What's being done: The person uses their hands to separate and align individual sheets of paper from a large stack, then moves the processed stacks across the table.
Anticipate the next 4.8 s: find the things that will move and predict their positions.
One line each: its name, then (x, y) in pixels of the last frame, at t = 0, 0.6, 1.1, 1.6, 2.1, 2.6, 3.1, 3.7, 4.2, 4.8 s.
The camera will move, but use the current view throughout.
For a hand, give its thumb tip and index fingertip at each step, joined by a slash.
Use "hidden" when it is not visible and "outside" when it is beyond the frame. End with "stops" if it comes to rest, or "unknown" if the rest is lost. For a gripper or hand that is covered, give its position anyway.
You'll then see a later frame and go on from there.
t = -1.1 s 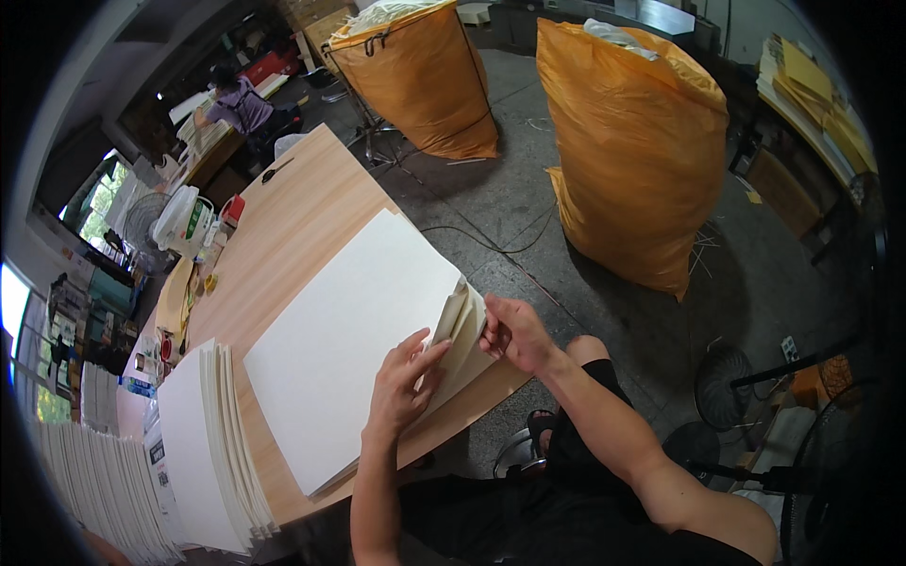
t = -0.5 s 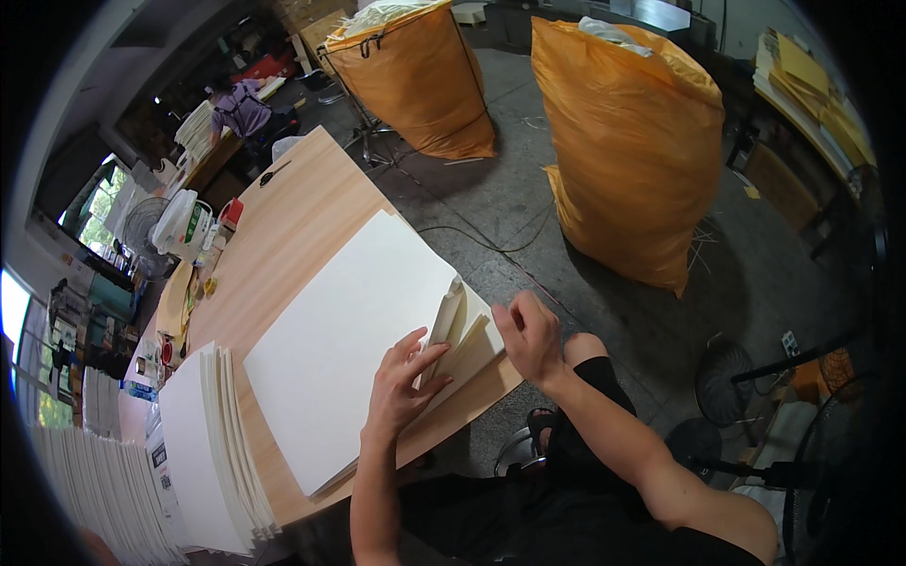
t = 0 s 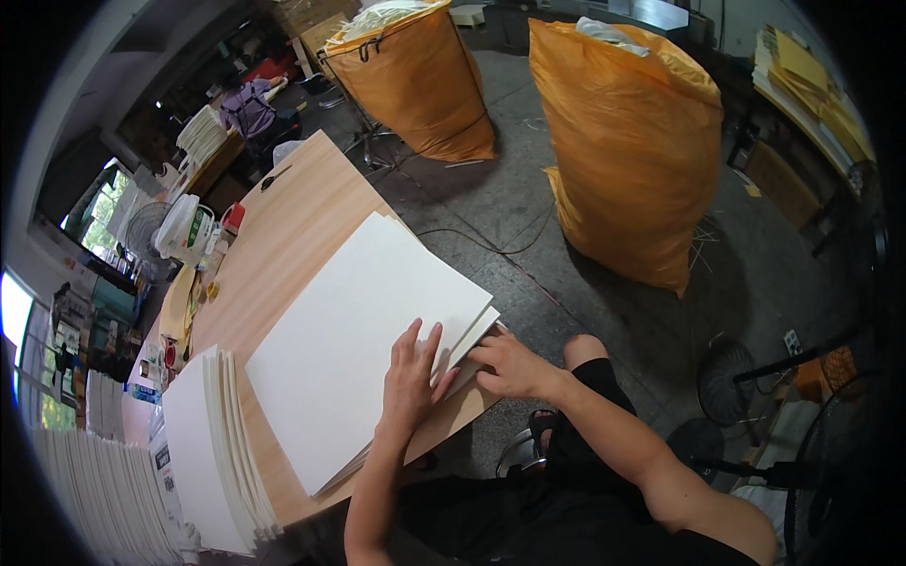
left hand: (454, 369)/(438, 326) (433, 362)/(453, 328) (448, 366)/(450, 340) (453, 379)/(450, 342) (430, 366)/(457, 339) (455, 380)/(451, 345) (453, 379)/(449, 345) (430, 367)/(449, 341) (454, 379)/(456, 343) (437, 366)/(453, 343)
right hand: (481, 375)/(463, 359) (470, 321)/(495, 332) (470, 315)/(476, 339) (470, 314)/(476, 339) (471, 323)/(483, 336) (471, 313)/(478, 340) (481, 326)/(492, 348) (474, 324)/(484, 343) stops

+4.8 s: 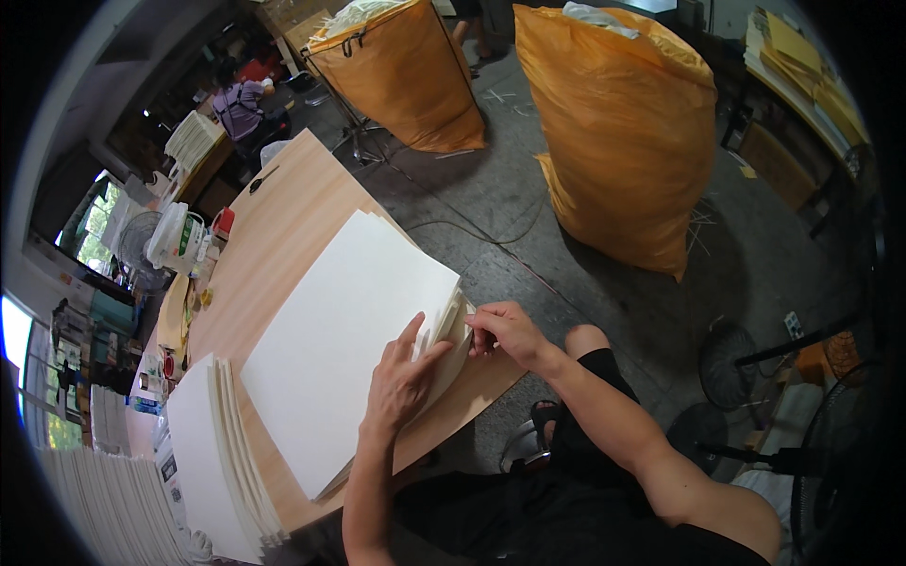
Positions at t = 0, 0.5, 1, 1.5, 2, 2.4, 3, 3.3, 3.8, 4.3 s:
thick stack of white paper sheets: (350, 344) (352, 344) (354, 343) (336, 349) (312, 363) (207, 416) (215, 462) (206, 460) stops
thin stack of white paper sheets: hidden hidden hidden hidden (296, 420) (296, 420) (296, 420) (296, 420) (344, 371) (376, 355)
left hand: (434, 365)/(449, 341) (450, 377)/(453, 341) (435, 403)/(432, 376) (285, 500)/(302, 461) (277, 450)/(274, 424) (242, 530)/(228, 515) (245, 541)/(242, 531) outside (313, 473)/(296, 472) (304, 481)/(291, 488)
right hand: (468, 316)/(476, 338) (498, 314)/(494, 327) (442, 343)/(433, 345) (467, 303)/(451, 309) (456, 303)/(459, 303) (277, 309)/(277, 310) (211, 384)/(220, 377) (352, 313)/(350, 290) (471, 323)/(478, 307) (484, 367)/(492, 350)

